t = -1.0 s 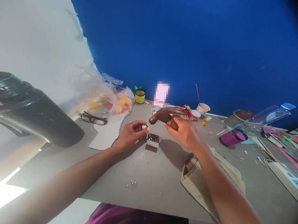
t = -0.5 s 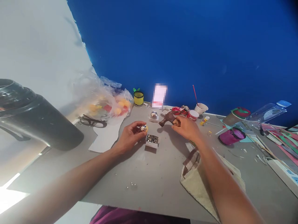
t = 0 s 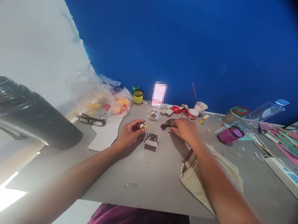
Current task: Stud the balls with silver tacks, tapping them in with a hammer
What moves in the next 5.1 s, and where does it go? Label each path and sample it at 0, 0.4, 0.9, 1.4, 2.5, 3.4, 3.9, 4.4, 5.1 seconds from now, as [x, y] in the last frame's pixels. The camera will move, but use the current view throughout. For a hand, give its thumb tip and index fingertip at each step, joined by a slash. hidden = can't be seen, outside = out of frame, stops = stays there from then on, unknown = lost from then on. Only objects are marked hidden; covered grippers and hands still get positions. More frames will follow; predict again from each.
claw hammer with wooden handle: [173, 125] [193, 144] stops
yellow ball studded with silver tacks: [143, 126] [143, 127] [143, 127] [143, 128] [146, 130] [146, 132] [146, 133] [146, 134] [147, 131]
left hand: [146, 130]/[146, 122] [148, 128]/[145, 123] [147, 131]/[146, 124] [148, 132]/[147, 123] [150, 136]/[150, 127] [150, 136]/[150, 128] [149, 137]/[150, 131] [150, 138]/[150, 131] [150, 135]/[150, 127]
right hand: [171, 128]/[173, 128] [149, 139]/[149, 140] [152, 134]/[150, 135] [151, 128]/[153, 130] [152, 130]/[152, 132] [150, 130]/[152, 132] [147, 131]/[151, 133] [147, 131]/[151, 133] [157, 123]/[157, 127]

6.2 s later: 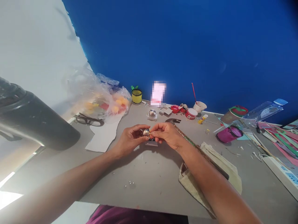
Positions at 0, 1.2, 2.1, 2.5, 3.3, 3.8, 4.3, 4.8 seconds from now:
claw hammer with wooden handle: [193, 144] [176, 128] [163, 124] [164, 125] [174, 123] [174, 124] [191, 143] [191, 143]
yellow ball studded with silver tacks: [146, 133] [145, 132] [142, 129] [142, 132] [145, 130] [144, 132] stops
right hand: [149, 134]/[151, 133] [173, 134]/[178, 131] [163, 130]/[168, 132] [163, 131]/[170, 132] [174, 129]/[174, 127] [174, 122]/[176, 121] [169, 110]/[168, 112] [153, 139]/[152, 139]

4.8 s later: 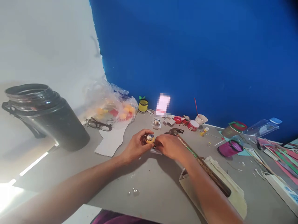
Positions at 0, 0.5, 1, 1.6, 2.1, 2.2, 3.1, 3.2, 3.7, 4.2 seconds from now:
right hand: [157, 147]/[157, 147] [156, 147]/[154, 150] [154, 146]/[155, 148] [152, 146]/[154, 148] [156, 143]/[156, 146] [156, 143]/[156, 146] [156, 144]/[154, 142] [156, 143]/[155, 141] [155, 143]/[155, 140] [157, 138]/[154, 139]

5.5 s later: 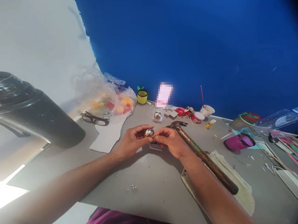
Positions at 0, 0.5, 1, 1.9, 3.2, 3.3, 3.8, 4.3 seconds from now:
right hand: [154, 138]/[154, 137] [153, 137]/[154, 138] [154, 137]/[155, 138] [153, 136]/[154, 137] [155, 135]/[154, 135] [155, 135]/[155, 135] [156, 133]/[157, 135] [159, 137]/[150, 130]

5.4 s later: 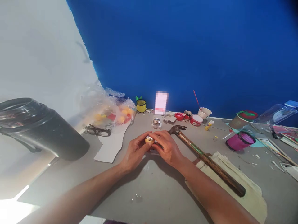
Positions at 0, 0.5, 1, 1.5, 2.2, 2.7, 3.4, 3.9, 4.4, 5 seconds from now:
claw hammer with wooden handle: [199, 153] [199, 153] [199, 153] [199, 153] [182, 128] [173, 127] [178, 128] [182, 133] [200, 154] [200, 154]
right hand: [151, 143]/[146, 133] [151, 143]/[147, 135] [152, 139]/[150, 137] [165, 129]/[164, 132] [185, 136]/[187, 137] [174, 134]/[168, 132] [177, 135]/[175, 137] [180, 136]/[178, 129] [171, 140]/[168, 137] [157, 146]/[154, 149]

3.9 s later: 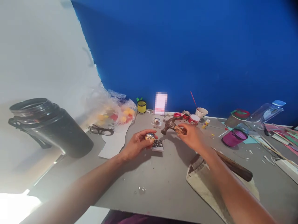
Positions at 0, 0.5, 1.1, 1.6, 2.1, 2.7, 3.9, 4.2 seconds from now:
claw hammer with wooden handle: [181, 131] [197, 149] stops
right hand: [179, 134]/[177, 127] [170, 137]/[167, 135] [157, 143]/[155, 146] [156, 143]/[156, 145] [155, 136]/[152, 135] [153, 136]/[153, 136] [152, 139]/[153, 140] [153, 140]/[154, 141]

